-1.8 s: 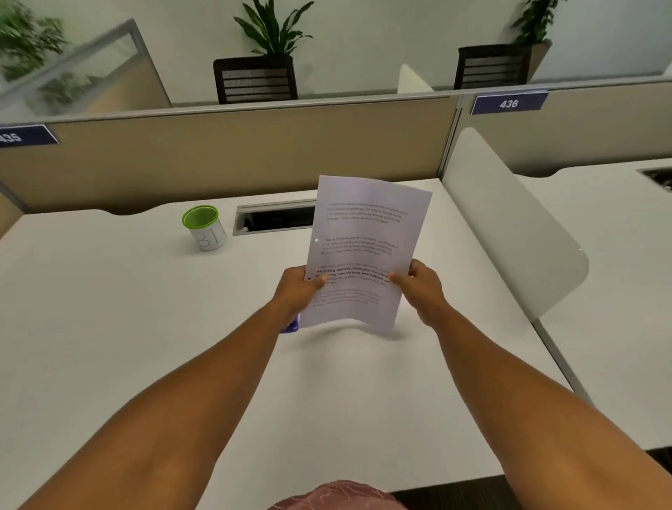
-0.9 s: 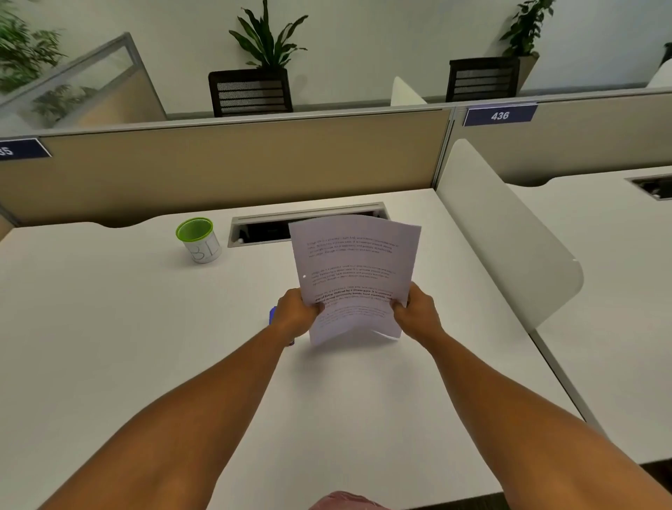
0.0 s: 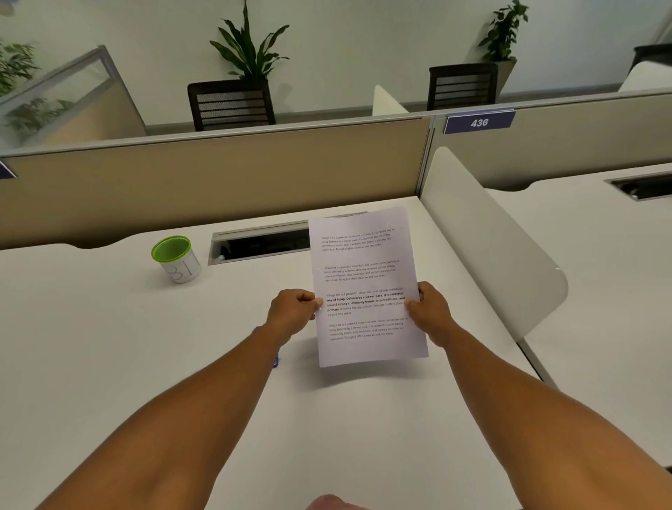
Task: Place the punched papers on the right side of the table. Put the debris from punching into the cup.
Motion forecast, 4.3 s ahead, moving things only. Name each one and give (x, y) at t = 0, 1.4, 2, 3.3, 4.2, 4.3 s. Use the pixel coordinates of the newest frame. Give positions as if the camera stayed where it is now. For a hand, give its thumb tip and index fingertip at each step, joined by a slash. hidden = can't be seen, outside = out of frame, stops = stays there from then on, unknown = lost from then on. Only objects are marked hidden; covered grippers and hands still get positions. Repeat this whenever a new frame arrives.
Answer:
punched printed papers: (366, 287) (420, 288) (419, 285) (419, 279) stops
left hand: (321, 299)/(319, 301) (385, 291)/(382, 294) (388, 286)/(385, 288) (342, 291)/(340, 287) (254, 333)/(248, 316) (251, 332)/(243, 317)
right hand: (411, 304)/(406, 294) (465, 281)/(461, 274) (461, 281)/(460, 275) (396, 286)/(400, 279) (314, 333)/(323, 315) (308, 337)/(318, 319)

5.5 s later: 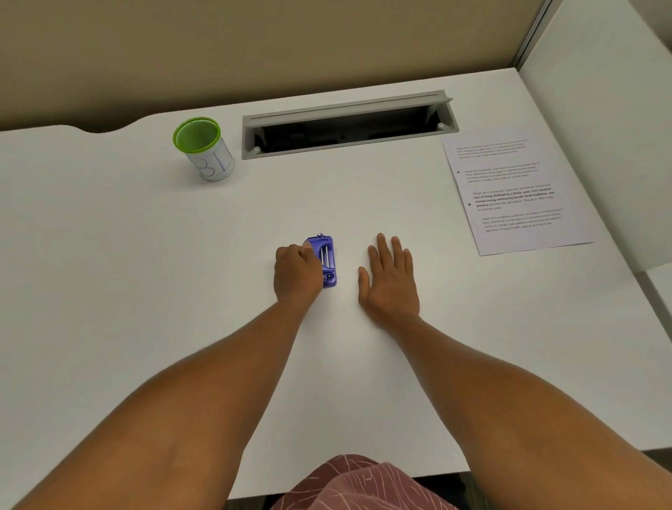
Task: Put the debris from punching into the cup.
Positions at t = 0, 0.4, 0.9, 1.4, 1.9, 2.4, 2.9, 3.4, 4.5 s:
blue hole punch: (321, 261) (271, 256) (205, 261) (203, 266) stops
left hand: (302, 244)/(307, 262) (245, 239)/(247, 249) (179, 247)/(178, 254) (180, 259)/(179, 261) (226, 239)/(218, 242) (325, 283)/(321, 274) (326, 281)/(324, 283) (319, 282)/(320, 282) (234, 164)/(236, 169)
right hand: (364, 269)/(374, 247) (364, 269)/(375, 245) (364, 269)/(374, 246) (364, 269)/(374, 246) (354, 259)/(362, 249) (345, 253)/(350, 242) (342, 249)/(344, 239) (327, 239)/(324, 238) (255, 166)/(253, 173)

